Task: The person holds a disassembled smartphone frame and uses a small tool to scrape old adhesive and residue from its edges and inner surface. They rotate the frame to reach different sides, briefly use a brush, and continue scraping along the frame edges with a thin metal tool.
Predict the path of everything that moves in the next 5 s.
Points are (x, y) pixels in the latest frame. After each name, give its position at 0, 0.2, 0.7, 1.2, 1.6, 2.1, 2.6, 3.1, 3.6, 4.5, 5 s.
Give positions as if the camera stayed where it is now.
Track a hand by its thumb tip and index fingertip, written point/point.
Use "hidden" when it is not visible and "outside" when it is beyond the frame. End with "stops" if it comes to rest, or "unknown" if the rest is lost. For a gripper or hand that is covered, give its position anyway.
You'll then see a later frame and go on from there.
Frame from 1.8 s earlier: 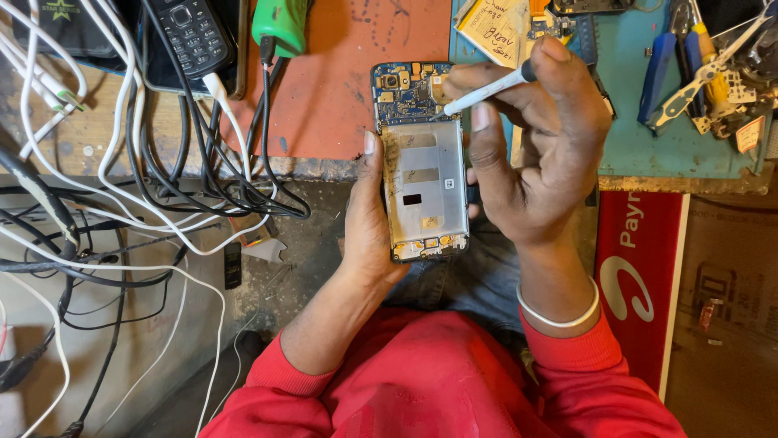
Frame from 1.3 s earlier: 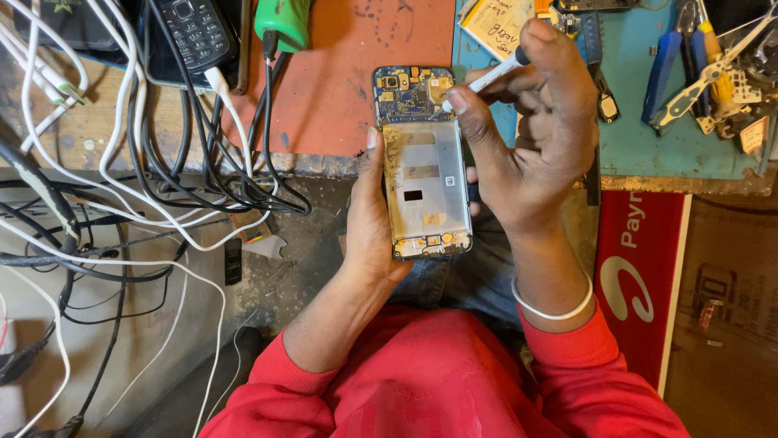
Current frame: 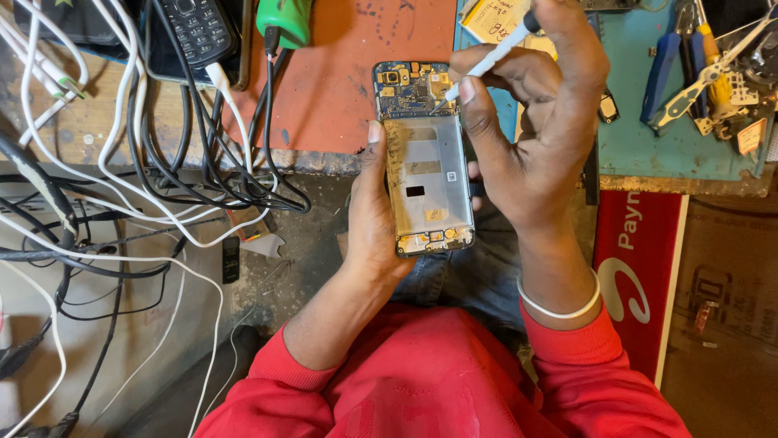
white precision screwdriver: (490, 60) (495, 62) (490, 70) (496, 70) (495, 70) (504, 70) (497, 68) (489, 68) (491, 61) stops
right hand: (467, 87)/(544, 25) (464, 94)/(555, 25) (469, 89)/(543, 33) (473, 88)/(559, 22) (478, 88)/(563, 28) (475, 94)/(576, 33) (473, 85)/(564, 30) (461, 94)/(552, 29) (463, 85)/(547, 16) (457, 90)/(536, 23) (452, 90)/(540, 20)

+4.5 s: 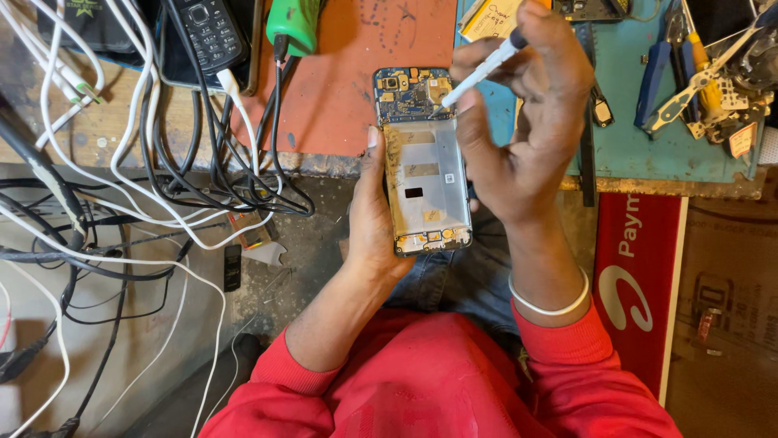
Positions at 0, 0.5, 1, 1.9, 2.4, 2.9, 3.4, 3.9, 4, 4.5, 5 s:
disassembled smartphone frame: (422, 161) (422, 160) (423, 159) (423, 161) (427, 161) (429, 160) (423, 167) (407, 172) (409, 171) (413, 169) (415, 169)
white precision screwdriver: (481, 71) (483, 68) (508, 60) (464, 109) (475, 102) (482, 102) (484, 99) (524, 73) (524, 74) (503, 92) (497, 93)
right hand: (456, 95)/(530, 30) (452, 96)/(534, 28) (482, 89)/(577, 28) (438, 118)/(500, 21) (437, 121)/(494, 20) (442, 122)/(496, 28) (438, 120)/(467, 62) (519, 93)/(616, 26) (516, 94)/(605, 39) (497, 108)/(567, 69) (487, 109)/(554, 68)

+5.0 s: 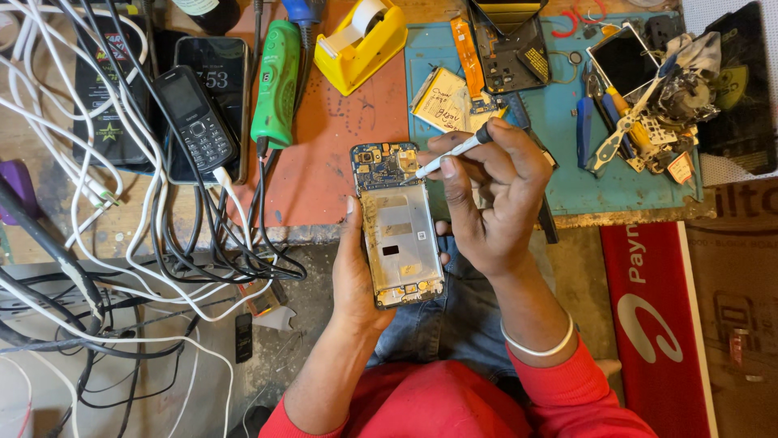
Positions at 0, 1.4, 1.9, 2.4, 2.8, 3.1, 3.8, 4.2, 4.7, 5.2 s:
disassembled smartphone frame: (397, 224) (399, 225) (399, 225) (396, 225) (396, 225) (394, 223) (399, 218) (411, 216) (428, 213) (413, 225)
white precision screwdriver: (451, 155) (435, 184) (477, 167) (530, 145) (666, 88) (724, 61) (490, 238) (487, 248) (509, 235) (498, 259)
left hand: (345, 200)/(411, 189) (348, 203)/(407, 193) (347, 203)/(410, 193) (345, 203)/(409, 190) (346, 204)/(409, 193) (343, 203)/(410, 190) (341, 205)/(413, 187) (427, 232)/(363, 162) (409, 230)/(350, 173) (367, 210)/(373, 204)
right hand: (446, 167)/(492, 131) (402, 192)/(433, 109) (436, 167)/(501, 86) (487, 160)/(535, 67) (638, 96)/(700, 52) (694, 70)/(718, 33) (451, 229)/(460, 205) (454, 241)/(448, 218) (479, 228)/(472, 208) (467, 245)/(468, 236)

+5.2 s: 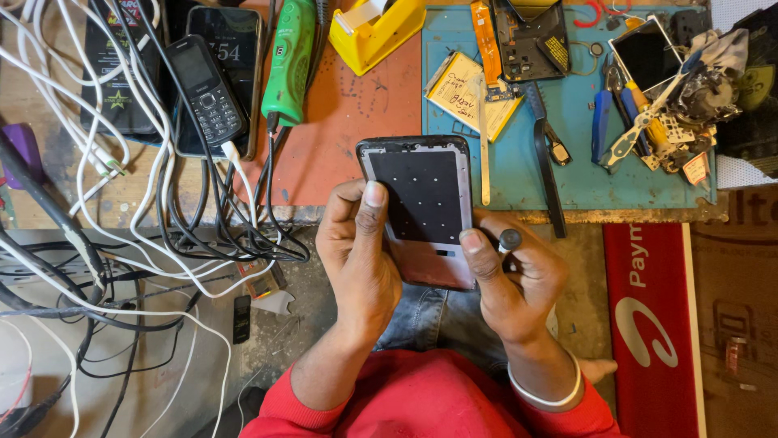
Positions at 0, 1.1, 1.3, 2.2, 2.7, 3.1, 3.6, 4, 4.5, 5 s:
disassembled smartphone frame: (419, 213) (429, 206) (432, 206) (430, 209) (399, 198) stops
white precision screwdriver: (503, 252) (496, 277) (569, 268) (518, 203) (458, 156) (417, 152) (450, 146) (447, 151) (460, 161) (503, 143)
left hand: (373, 195)/(380, 189) (402, 240)/(408, 164) (392, 224)/(414, 159) (396, 229)/(414, 170) (371, 204)/(387, 150) (365, 198)/(384, 151) (375, 198)/(390, 146) (380, 199)/(393, 147) (378, 208)/(383, 154) (380, 192)/(352, 135)
right hand: (473, 236)/(474, 227) (472, 269)/(464, 227) (560, 273)/(547, 234) (509, 198)/(513, 185) (448, 147)/(482, 145) (421, 157)/(456, 150) (434, 161)/(468, 143) (429, 159)/(464, 152) (453, 158)/(500, 181) (563, 124)/(609, 92)

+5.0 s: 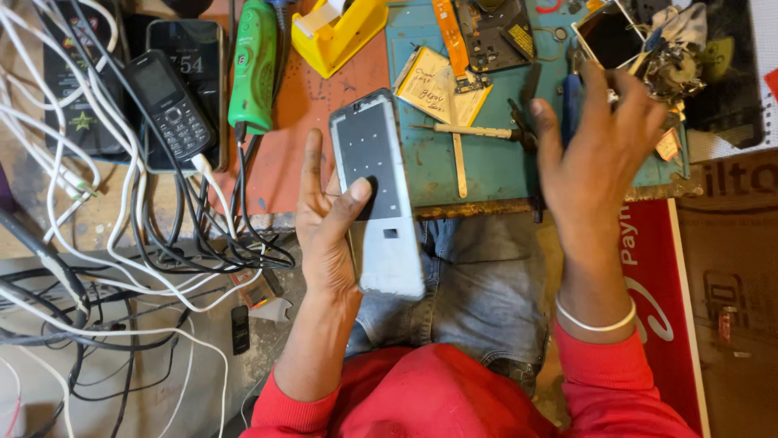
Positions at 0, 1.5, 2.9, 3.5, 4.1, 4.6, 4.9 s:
disassembled smartphone frame: (378, 195) (376, 170) (385, 199) (387, 201) (393, 205) (385, 192) (387, 186)
blue-handled cutting pliers: (573, 97) (660, 20) (426, 186) (431, 190) (429, 190) (431, 184) (432, 180)
left hand: (359, 193)/(328, 138) (308, 151)/(373, 103) (306, 234)/(365, 145) (313, 245)/(362, 152) (318, 256)/(373, 147) (397, 180)/(378, 144) (399, 173)/(379, 143)
right hand: (536, 111)/(578, 76) (669, 32)/(670, 36) (409, 193)/(426, 148) (413, 196)/(419, 148) (419, 198)/(421, 155) (423, 193)/(421, 147) (422, 185)/(422, 142)

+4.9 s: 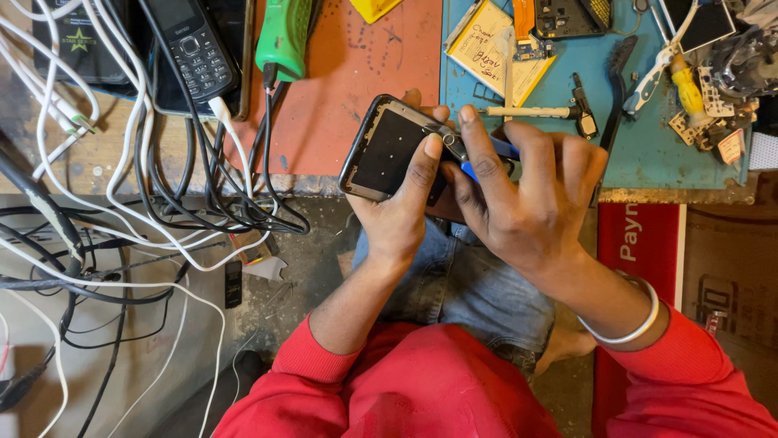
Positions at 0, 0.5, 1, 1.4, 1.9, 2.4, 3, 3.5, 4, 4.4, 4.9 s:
disassembled smartphone frame: (416, 158) (414, 158) (412, 155) (417, 163) (413, 163) (403, 152) (366, 110) (361, 106) (360, 113) (385, 122) (370, 132)
blue-handled cutting pliers: (475, 158) (473, 156) (469, 151) (667, 62) (676, 25) (684, 57) stops
black cleaning brush: (614, 112) (614, 112) (614, 112) (614, 112) (614, 112) (614, 112) (618, 110) (603, 111) (511, 175) (450, 121) (683, 107)
left hand: (432, 145)/(412, 108) (430, 142)/(412, 106) (427, 135)/(407, 99) (411, 132)/(402, 106) (390, 127)/(393, 116) (282, 125)/(385, 70) (250, 72)/(370, 34) (241, 95)/(356, 36) (245, 101)/(337, 36) (279, 93)/(359, 53) (257, 90)/(375, 43)
right hand: (455, 161)/(466, 113) (454, 161)/(467, 116) (451, 155)/(465, 110) (640, 81)/(684, 40) (650, 45)/(699, 3) (480, 194)/(470, 177) (576, 142)/(601, 137) (606, 138)/(620, 129) (527, 206)/(532, 178) (455, 164)/(459, 124) (639, 127)/(665, 111)

